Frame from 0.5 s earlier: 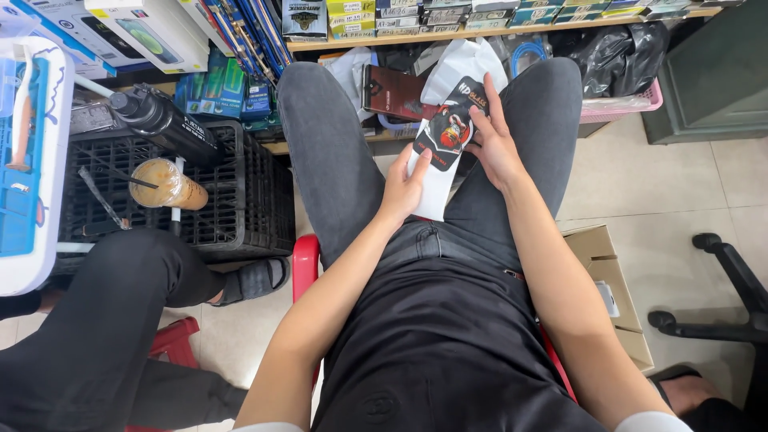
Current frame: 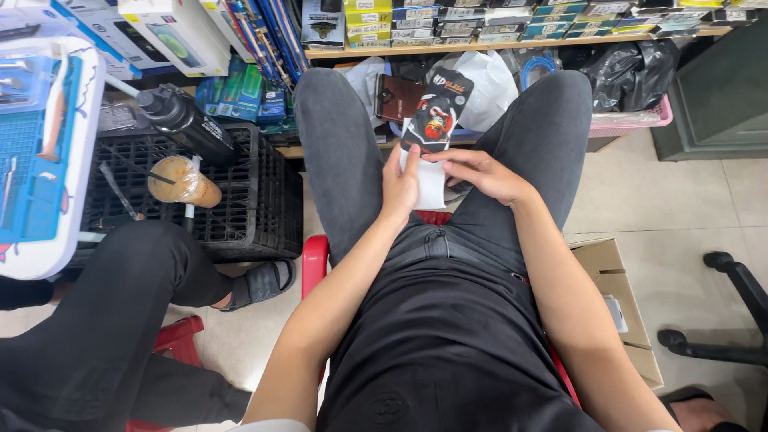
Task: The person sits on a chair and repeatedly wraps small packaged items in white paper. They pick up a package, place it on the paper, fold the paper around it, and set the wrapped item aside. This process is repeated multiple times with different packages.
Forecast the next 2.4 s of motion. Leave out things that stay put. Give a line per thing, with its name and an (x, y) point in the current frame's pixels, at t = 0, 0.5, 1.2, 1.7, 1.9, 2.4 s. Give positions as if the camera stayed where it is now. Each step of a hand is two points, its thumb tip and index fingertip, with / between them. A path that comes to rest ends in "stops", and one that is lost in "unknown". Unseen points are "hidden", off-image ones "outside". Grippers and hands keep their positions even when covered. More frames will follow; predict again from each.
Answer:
black printed screen protector: (437, 110) (459, 132) (464, 138) (463, 128) (458, 133) (434, 118)
white paper sleeve: (426, 180) (442, 187) (442, 192) (440, 187) (440, 189) (426, 181)
left hand: (419, 150)/(417, 136) (441, 152)/(447, 151) (439, 159)/(447, 153) (435, 156)/(440, 149) (436, 157)/(443, 153) (417, 146)/(422, 141)
right hand: (440, 163)/(425, 154) (476, 123)/(490, 91) (481, 119)/(487, 91) (451, 151)/(432, 140) (477, 122)/(482, 94) (440, 160)/(425, 141)

